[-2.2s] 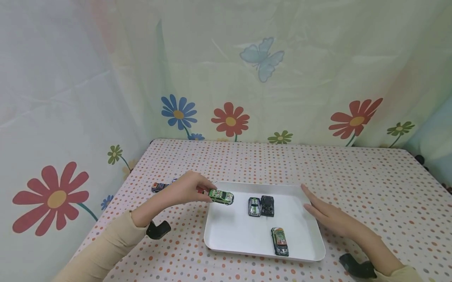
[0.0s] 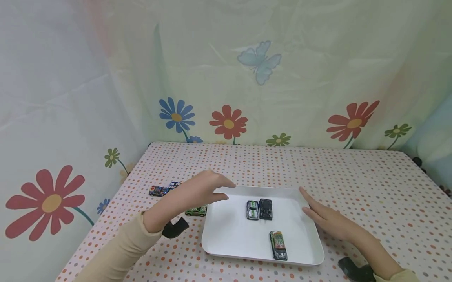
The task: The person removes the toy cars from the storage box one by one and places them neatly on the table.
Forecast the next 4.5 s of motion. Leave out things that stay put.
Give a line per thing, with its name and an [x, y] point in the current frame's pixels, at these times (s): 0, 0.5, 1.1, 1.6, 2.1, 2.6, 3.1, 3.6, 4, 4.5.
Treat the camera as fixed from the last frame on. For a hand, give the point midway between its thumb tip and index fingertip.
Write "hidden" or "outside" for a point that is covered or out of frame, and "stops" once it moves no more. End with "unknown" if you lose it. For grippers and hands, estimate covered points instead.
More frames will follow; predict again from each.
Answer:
green, orange and black toy car: [278, 245] [278, 245] [277, 246] [277, 246] [280, 243] [282, 230] [266, 204] [231, 193] [201, 191] [174, 196]
left hand: [241, 194] [286, 226] [286, 238] [283, 240] [284, 241] [286, 227] [269, 204] [235, 193] [206, 193] [177, 197]

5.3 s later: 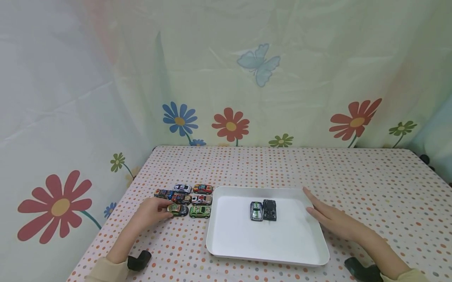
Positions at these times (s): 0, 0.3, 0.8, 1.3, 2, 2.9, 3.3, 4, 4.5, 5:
white, green and blue toy car: [256, 211] [256, 211] [256, 211] [256, 211] [257, 212] [257, 220] [254, 204] [227, 187] [191, 190] [165, 198]
left hand: [183, 209] [185, 210] [224, 192] [267, 199] [267, 212] [260, 217] [258, 205] [230, 189] [194, 192] [169, 201]

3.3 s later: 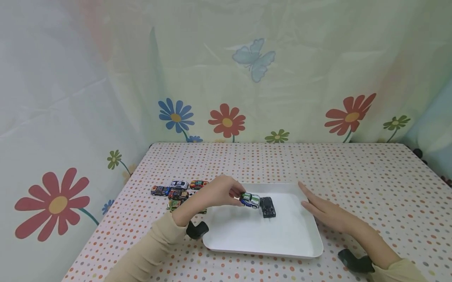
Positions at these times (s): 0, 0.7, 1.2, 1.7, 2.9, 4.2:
white, green and blue toy car: [249, 200] [223, 183] [187, 186] [161, 195] [159, 199] [159, 199]
left hand: [253, 201] [226, 185] [191, 188] [166, 198] [164, 201] [253, 176]

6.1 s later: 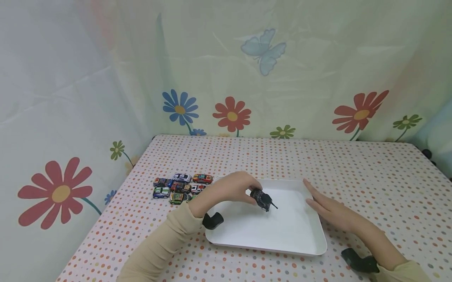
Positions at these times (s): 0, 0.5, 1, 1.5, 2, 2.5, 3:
black toy tank: [261, 199] [245, 190] [200, 193] [188, 211] [193, 213] stops
left hand: [269, 200] [251, 190] [205, 194] [195, 210] [201, 213] [200, 211] unknown

